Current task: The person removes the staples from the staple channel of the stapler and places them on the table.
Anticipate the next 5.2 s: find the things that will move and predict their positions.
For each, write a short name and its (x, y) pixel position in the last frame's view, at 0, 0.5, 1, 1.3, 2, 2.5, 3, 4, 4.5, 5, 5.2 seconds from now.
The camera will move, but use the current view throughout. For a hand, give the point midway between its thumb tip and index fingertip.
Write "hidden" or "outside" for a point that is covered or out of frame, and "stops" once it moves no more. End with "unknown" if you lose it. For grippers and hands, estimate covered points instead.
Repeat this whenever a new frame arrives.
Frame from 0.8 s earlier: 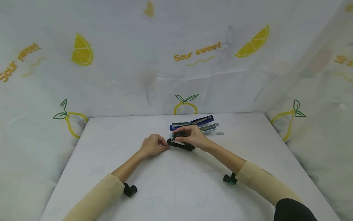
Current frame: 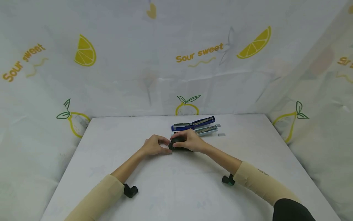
black stapler: (181, 145) (183, 147) (184, 148) (188, 147) (192, 146) stops
right hand: (176, 143) (179, 141) (192, 137) (203, 136) (220, 139) (219, 137) (202, 138) (182, 148) stops

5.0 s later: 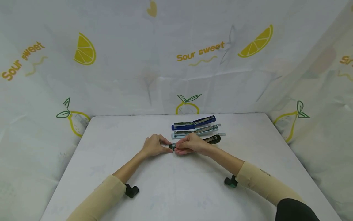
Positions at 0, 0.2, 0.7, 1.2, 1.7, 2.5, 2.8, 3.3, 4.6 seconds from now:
silver staple strip: (175, 145) (175, 145) (175, 145) (175, 145) (174, 145) (180, 141) (192, 133) (217, 128) (222, 144)
right hand: (180, 147) (181, 147) (181, 147) (180, 146) (177, 147) (185, 139) (198, 131) (223, 125) (228, 143)

